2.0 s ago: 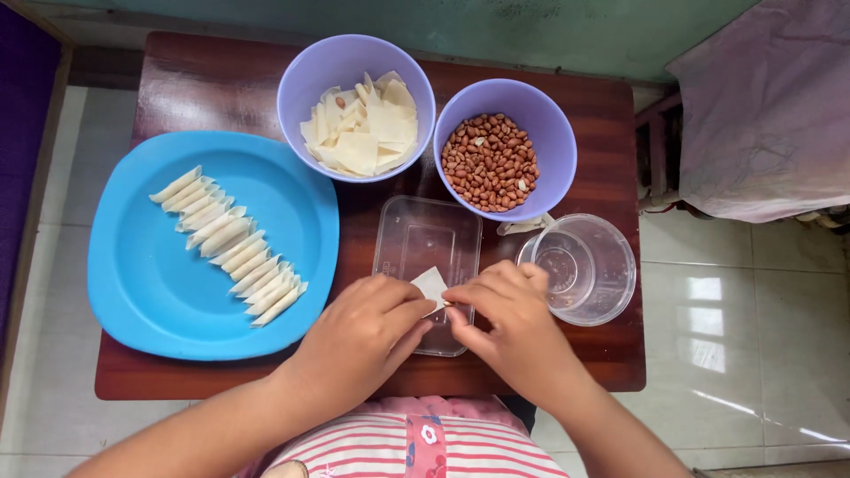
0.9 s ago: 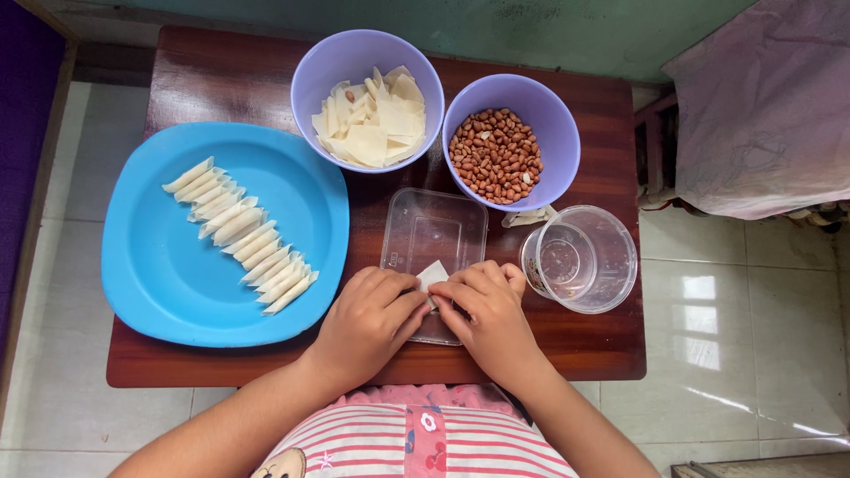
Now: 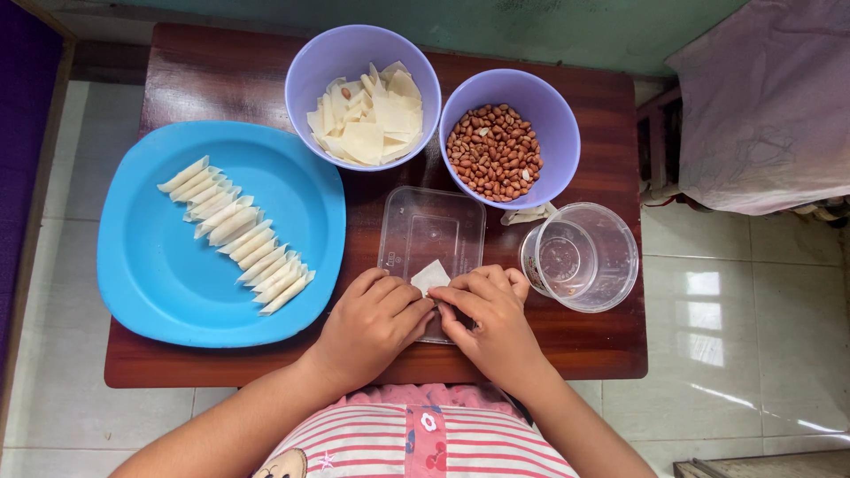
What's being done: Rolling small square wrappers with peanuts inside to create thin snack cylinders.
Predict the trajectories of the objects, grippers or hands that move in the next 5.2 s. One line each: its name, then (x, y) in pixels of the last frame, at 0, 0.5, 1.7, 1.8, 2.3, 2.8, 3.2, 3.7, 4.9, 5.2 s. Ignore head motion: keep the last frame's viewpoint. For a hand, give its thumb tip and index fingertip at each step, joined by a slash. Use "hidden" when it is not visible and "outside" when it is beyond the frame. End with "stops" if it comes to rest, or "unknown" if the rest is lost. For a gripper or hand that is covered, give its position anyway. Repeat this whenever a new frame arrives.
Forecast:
right hand: (441, 307)/(430, 297) (442, 310)/(432, 297) (437, 299)/(434, 295) (437, 299)/(435, 295) (437, 297)/(433, 293) (436, 296)/(435, 280) (436, 294)/(436, 290) stops

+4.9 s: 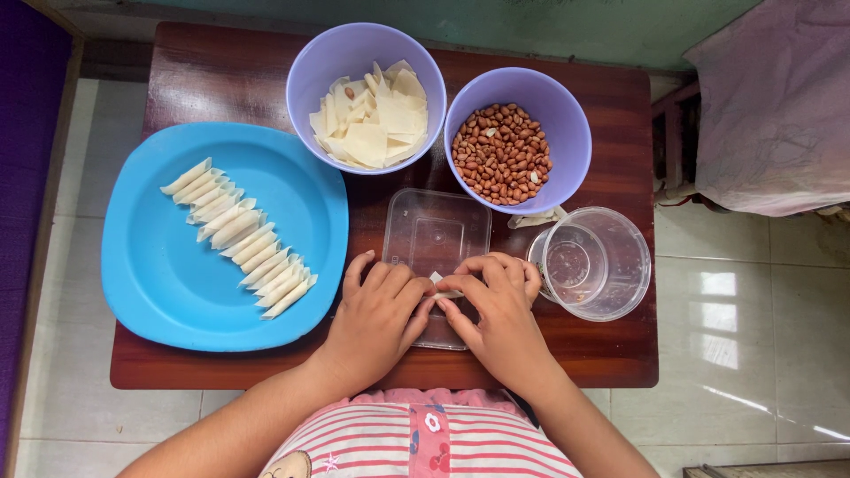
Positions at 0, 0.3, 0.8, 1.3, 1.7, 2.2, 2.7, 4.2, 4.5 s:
right hand: (440, 303)/(441, 290) (440, 302)/(443, 297) (438, 297)/(442, 290) (439, 299)/(440, 292) (439, 299)/(440, 291) (436, 298)/(438, 291) (577, 285)/(557, 264) (464, 296)/(445, 283) (457, 295)/(438, 284)

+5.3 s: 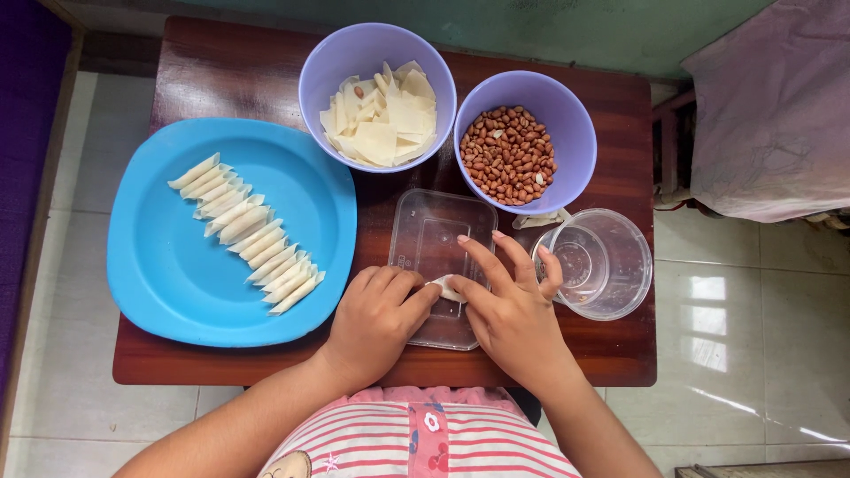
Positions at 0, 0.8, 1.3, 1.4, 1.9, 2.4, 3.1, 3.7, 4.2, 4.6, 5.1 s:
right hand: (473, 293)/(456, 286) (445, 295)/(450, 291) (441, 299)/(445, 293) (442, 299)/(445, 294) (442, 293)/(445, 288) (441, 295)/(445, 285) (439, 296)/(441, 285) (442, 294)/(443, 287) (443, 296)/(444, 287) (447, 310)/(445, 302) (453, 313)/(447, 280)

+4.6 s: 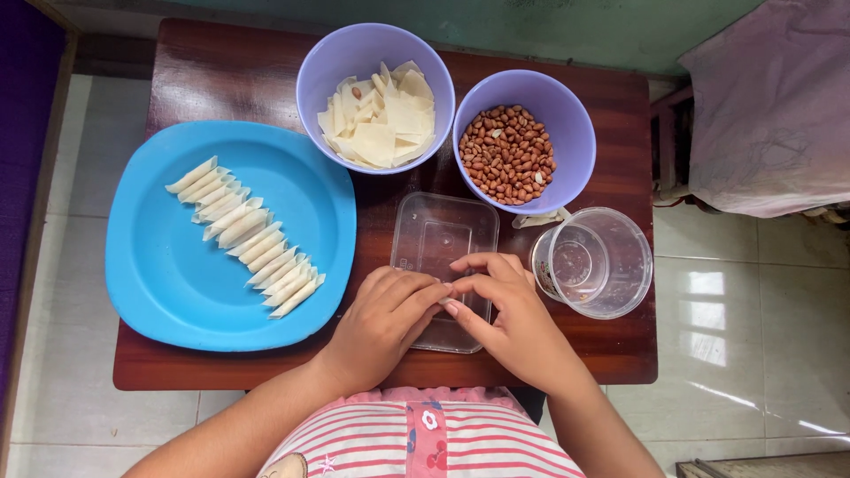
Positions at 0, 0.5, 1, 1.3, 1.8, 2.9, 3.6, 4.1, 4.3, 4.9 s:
small square pastry wrapper: (445, 300) (444, 297) (442, 306) (440, 315) (367, 335) (263, 281) hidden hidden hidden hidden
small square pastry wrapper: (373, 143) (373, 143) (373, 143) (373, 143) (373, 143) (373, 143) (373, 143) (373, 143) (386, 144) (366, 117)
left hand: (439, 304)/(449, 288) (440, 305)/(440, 292) (442, 313)/(447, 298) (443, 324)/(443, 304) (367, 344)/(368, 325) (258, 285)/(256, 284) (261, 261)/(264, 254) (377, 153)/(358, 140) (342, 128)/(353, 133) (336, 84)/(349, 101)
right hand: (447, 311)/(445, 303) (454, 314)/(447, 282) (458, 312)/(449, 301) (451, 321)/(447, 309) (378, 343)/(367, 326) (272, 281)/(274, 274) (374, 192)/(369, 183) (428, 127)/(418, 135) (407, 119)/(412, 143) (399, 108)/(390, 104)

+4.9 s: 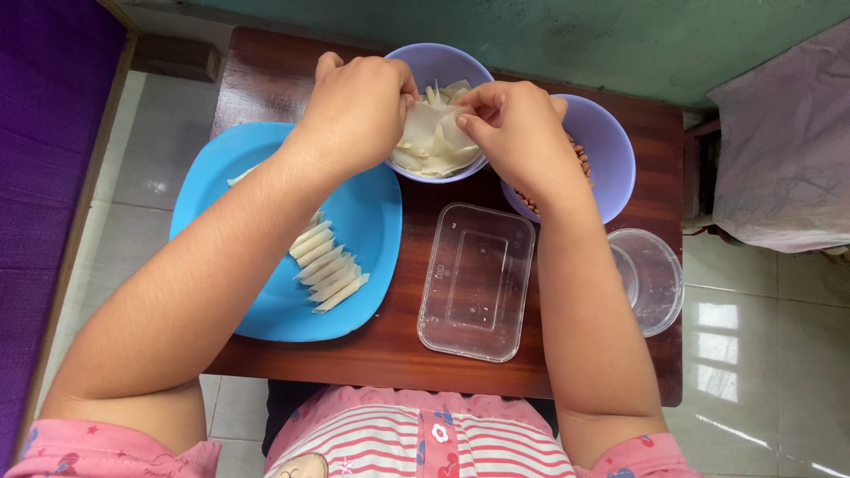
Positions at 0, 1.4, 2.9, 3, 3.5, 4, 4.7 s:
small square pastry wrapper: (428, 126) (485, 295) (485, 295) (485, 295) (485, 295) (485, 295) (475, 294)
left hand: (401, 95)/(409, 111) (471, 314)/(471, 309) (540, 163)/(540, 175) (546, 161)/(546, 172) (538, 160)/(539, 170) (553, 212)/(550, 224) (473, 322)/(469, 318)
right hand: (461, 120)/(451, 116) (507, 312)/(493, 299) (576, 192)/(577, 181) (570, 191)/(570, 181) (557, 189)/(563, 183) (596, 228)/(595, 210) (483, 314)/(481, 302)

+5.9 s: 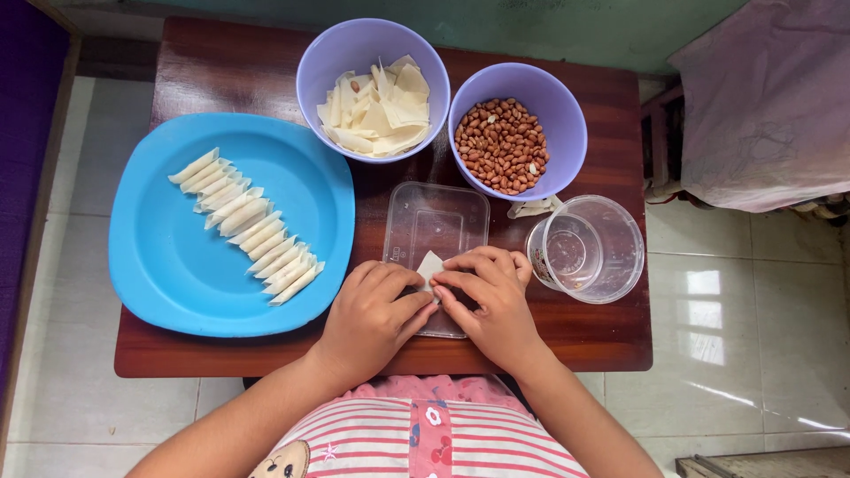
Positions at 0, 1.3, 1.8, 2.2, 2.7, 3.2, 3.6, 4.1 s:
right hand: (437, 287)/(437, 279) (443, 304)/(433, 285) (441, 304)/(436, 286) (440, 307)/(433, 285) (442, 298)/(437, 293) (439, 296)/(436, 291) stops

